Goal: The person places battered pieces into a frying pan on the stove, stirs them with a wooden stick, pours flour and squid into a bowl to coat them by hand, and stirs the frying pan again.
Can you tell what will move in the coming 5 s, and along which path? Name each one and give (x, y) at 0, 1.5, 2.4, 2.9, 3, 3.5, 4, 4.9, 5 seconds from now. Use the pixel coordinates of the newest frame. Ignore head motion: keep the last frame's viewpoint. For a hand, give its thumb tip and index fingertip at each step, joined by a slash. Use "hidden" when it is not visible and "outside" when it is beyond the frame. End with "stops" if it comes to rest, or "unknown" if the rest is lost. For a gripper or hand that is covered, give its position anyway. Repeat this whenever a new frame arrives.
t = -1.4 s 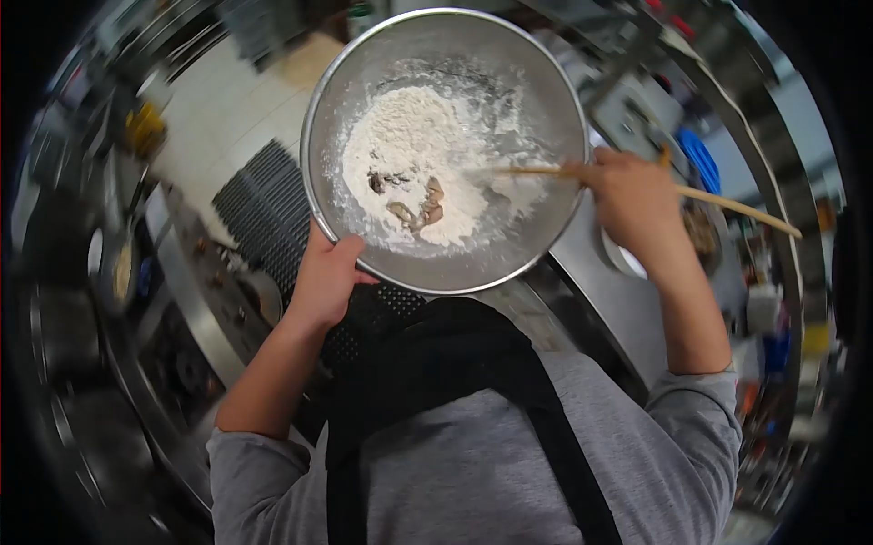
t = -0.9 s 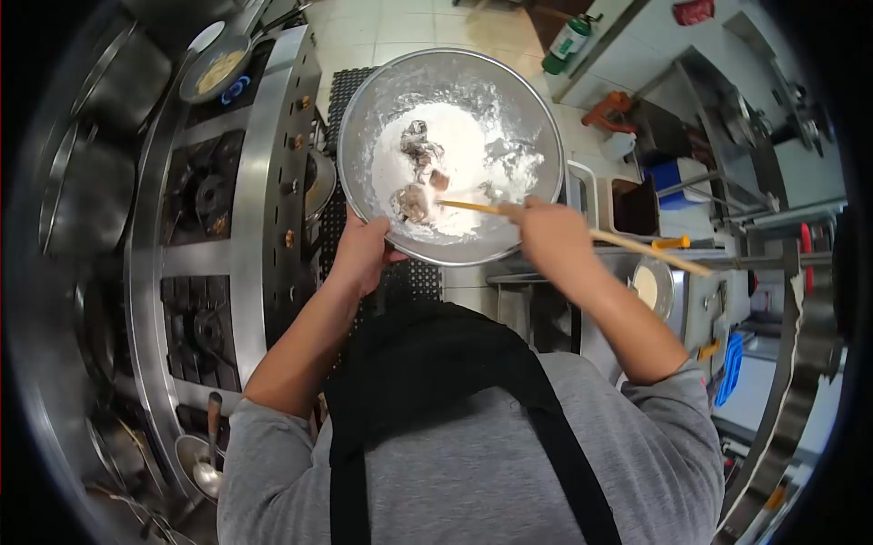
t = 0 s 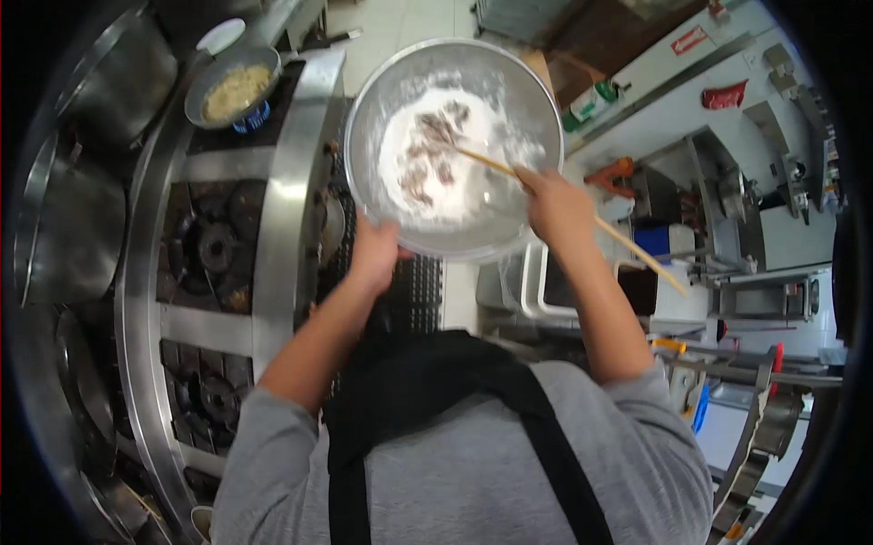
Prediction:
large steel mixing bowl with flour: (454, 150) (421, 146) (443, 164) (451, 168) (455, 170) (519, 213) (546, 260) (554, 261) (555, 261)
long wooden stick: (576, 207) (565, 168) (524, 200) (592, 228) (606, 240) (653, 317) (625, 390) (672, 446) (677, 400)
flour-coated squid pieces: (431, 153) (437, 148) (433, 177) (447, 175) (459, 164) (529, 208) (594, 292) (566, 267) (560, 264)
left hand: (394, 225)/(380, 198) (381, 206)/(363, 187) (389, 212)/(378, 192) (398, 216)/(393, 196) (403, 215)/(399, 196) (459, 239)/(456, 214) (485, 281)/(486, 260) (504, 289)/(503, 274) (509, 294)/(510, 281)
right hand: (537, 191)/(522, 175) (513, 149)/(502, 139) (489, 179)/(479, 172) (541, 212)/(527, 199) (568, 221)/(555, 202) (620, 287)/(615, 265) (612, 359)/(617, 336) (664, 464)/(670, 456) (673, 418)/(679, 408)

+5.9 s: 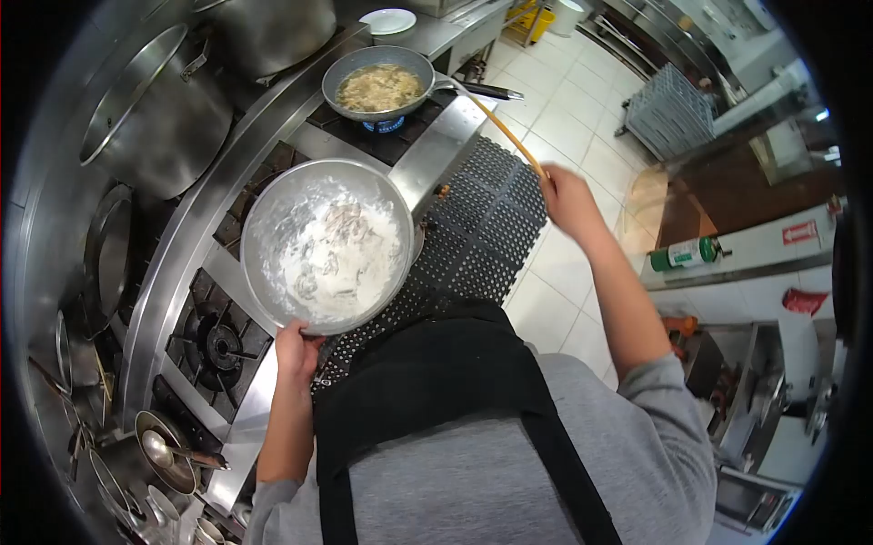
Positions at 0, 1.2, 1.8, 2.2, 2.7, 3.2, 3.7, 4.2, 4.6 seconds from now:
large steel mixing bowl with flour: (327, 247) (371, 328) (428, 317) (443, 286) (453, 272) (464, 272) (468, 287) (473, 279) (471, 279)
long wooden stick: (537, 166) (429, 31) (425, 35) (412, 42) (396, 49) (382, 57) (390, 49) (394, 36) (397, 46)
golden battered pieces: (379, 89) (366, 84) (360, 93) (355, 98) (350, 108) stops
flour-coated squid pieces: (338, 232) (356, 309) (413, 302) (426, 272) (433, 261) (443, 260) (447, 274) (452, 265) (450, 265)
left hand: (304, 321)/(297, 302) (454, 360)/(447, 359) (513, 332)/(505, 333) (532, 285)/(521, 289) (536, 265)/(526, 270) (535, 264)/(526, 270) (540, 278)/(531, 283) (544, 271)/(533, 277) (544, 271)/(532, 278)
right hand: (545, 178)/(540, 171) (410, 43)/(407, 47) (413, 47)/(407, 50) (398, 56)/(391, 61) (391, 58)/(386, 64) (381, 63)/(374, 70) (380, 59)/(375, 63) (384, 48)/(380, 50) (390, 59)/(381, 65)

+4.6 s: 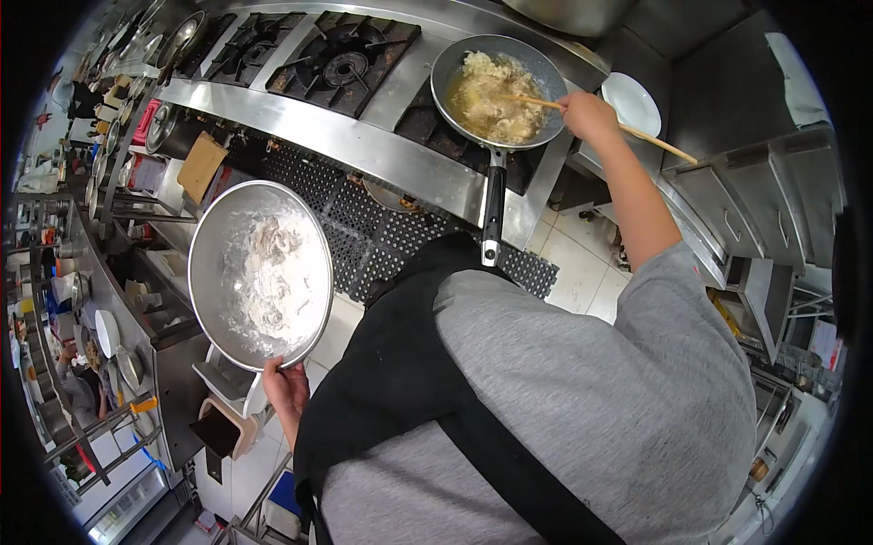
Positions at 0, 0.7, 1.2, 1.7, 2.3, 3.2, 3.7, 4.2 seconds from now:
long wooden stick: (603, 120) (618, 111) (599, 89) (597, 91) (606, 118) (626, 114) (620, 114) (628, 113)
right hand: (572, 114)/(562, 107) (591, 99)/(589, 99) (569, 81)/(567, 79) (566, 82)/(562, 78) (578, 115)/(568, 109) (597, 109)/(586, 103) (592, 112)/(582, 107) (595, 103)/(588, 99)

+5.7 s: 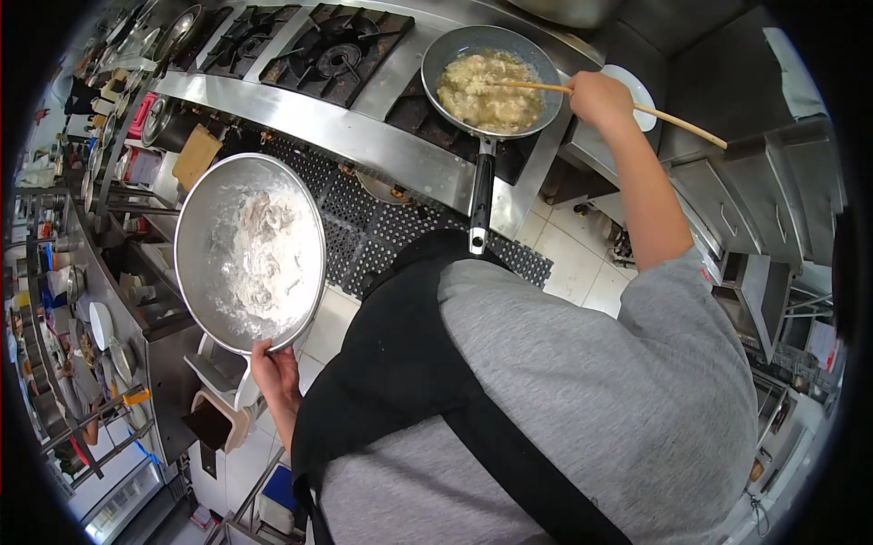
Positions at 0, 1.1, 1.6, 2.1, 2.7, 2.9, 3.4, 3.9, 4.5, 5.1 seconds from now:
large steel mixing bowl with flour: (251, 255) (250, 265) (237, 280) (203, 289) (188, 321) (182, 322) (170, 314) (157, 271) (162, 251) (184, 275)
long wooden stick: (614, 99) (621, 98) (618, 128) (624, 163) (529, 116) (426, 90) (381, 91) (351, 74) (345, 71) (345, 71)
flour-coated squid pieces: (265, 229) (258, 240) (236, 267) (204, 274) (188, 301) (187, 303) (176, 292) (163, 251) (171, 231) (189, 254)
left hand: (267, 340)/(266, 329) (270, 348)/(269, 333) (267, 351)/(261, 334) (230, 359)/(223, 341) (209, 379)/(210, 370) (204, 377)/(207, 369) (193, 369)/(194, 365) (172, 326)/(174, 323) (176, 312)/(178, 308) (193, 342)/(194, 331)
right hand: (582, 101)/(574, 98) (593, 87)/(587, 86) (597, 112)/(597, 103) (598, 136)/(601, 126) (509, 105)/(520, 82) (406, 92)/(416, 67) (369, 81)/(383, 71) (345, 54)/(360, 40) (300, 100)/(303, 92) (235, 168)/(230, 167)

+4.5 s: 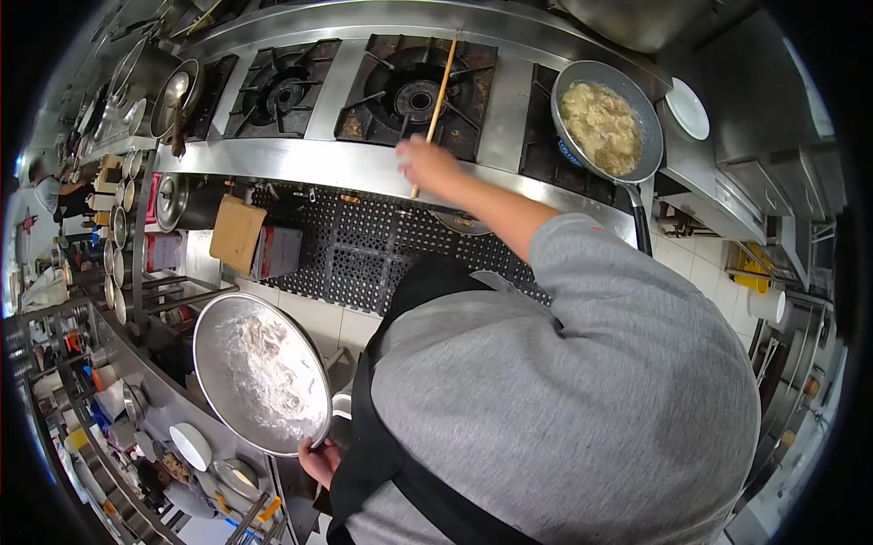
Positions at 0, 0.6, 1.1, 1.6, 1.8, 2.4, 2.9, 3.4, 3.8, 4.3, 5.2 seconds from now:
large steel mixing bowl with flour: (262, 375) (313, 405) (331, 433) (313, 434) (306, 437) (307, 438) (305, 468) (283, 442) (255, 410) (215, 331) (127, 368)
flour-coated squid pieces: (263, 349) (313, 382) (325, 416) (306, 422) (304, 436) (296, 428) (298, 463) (294, 439) (259, 410) (202, 328) (123, 370)
left hand: (309, 437)/(308, 431) (352, 467)/(344, 453) (369, 487)/(352, 472) (356, 483)/(338, 469) (349, 481)/(333, 465) (356, 476)/(337, 465) (346, 509)/(332, 491) (314, 487)/(309, 469) (280, 462)/(278, 446) (239, 395)/(237, 380) (149, 402)/(153, 399)
right hand: (403, 170)/(402, 157) (403, 317)/(387, 312) (389, 387)/(393, 391) (235, 480)/(244, 478) (284, 439)/(271, 441) (286, 405)/(273, 405) (303, 433)/(310, 414) (285, 398)/(294, 387) (272, 366)/(283, 360) (238, 288)/(249, 286) (130, 337)/(138, 335)

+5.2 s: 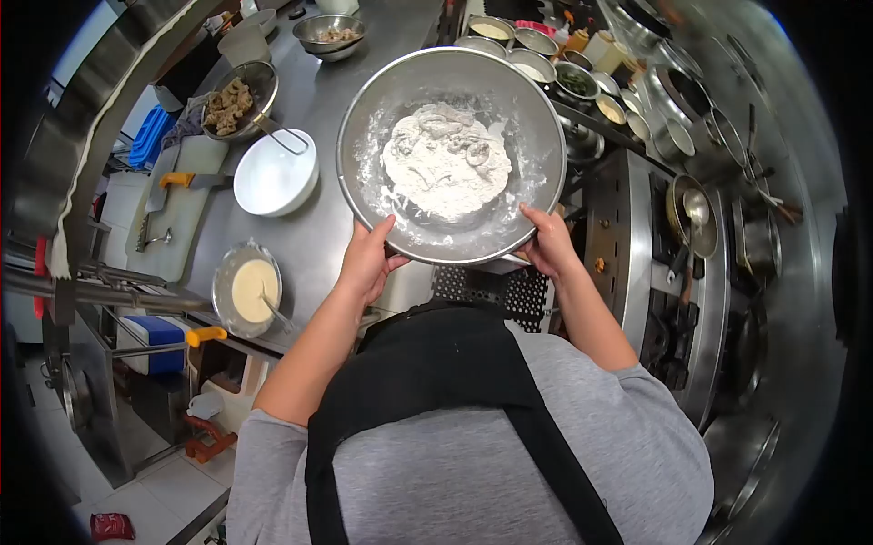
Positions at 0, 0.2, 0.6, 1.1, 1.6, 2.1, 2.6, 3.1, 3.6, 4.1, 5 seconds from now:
large steel mixing bowl with flour: (452, 155) (427, 118) (373, 84) (374, 89) (375, 97) stops
flour-coated squid pieces: (447, 139) (422, 109) (371, 78) (366, 80) (365, 86) (371, 87) (362, 90) stops
handful of raw squid: (331, 37) (331, 37) (331, 37) (355, 33) (357, 6) (375, 4) (403, 114) (403, 125) stops
handful of raw squid: hidden hidden hidden hidden (358, 29) (358, 29) (358, 29) (358, 29) (354, 30) (353, 31) (361, 1)
left hand: (393, 219)/(385, 202) (382, 180)/(369, 164) (356, 133)/(335, 133) (361, 143)/(344, 142) (361, 151)/(344, 151) (364, 147)/(360, 158) (360, 144)/(373, 153) (364, 150)/(371, 154) stops
right hand: (524, 204)/(512, 203) (504, 143)/(492, 149) (427, 25)/(432, 30) (360, 32)/(342, 29) (354, 3)/(350, 0) outside (412, 108)/(390, 110) (369, 28)/(361, 17) (363, 34)/(347, 26) (351, 28)/(342, 25) (364, 4)/(360, 6)

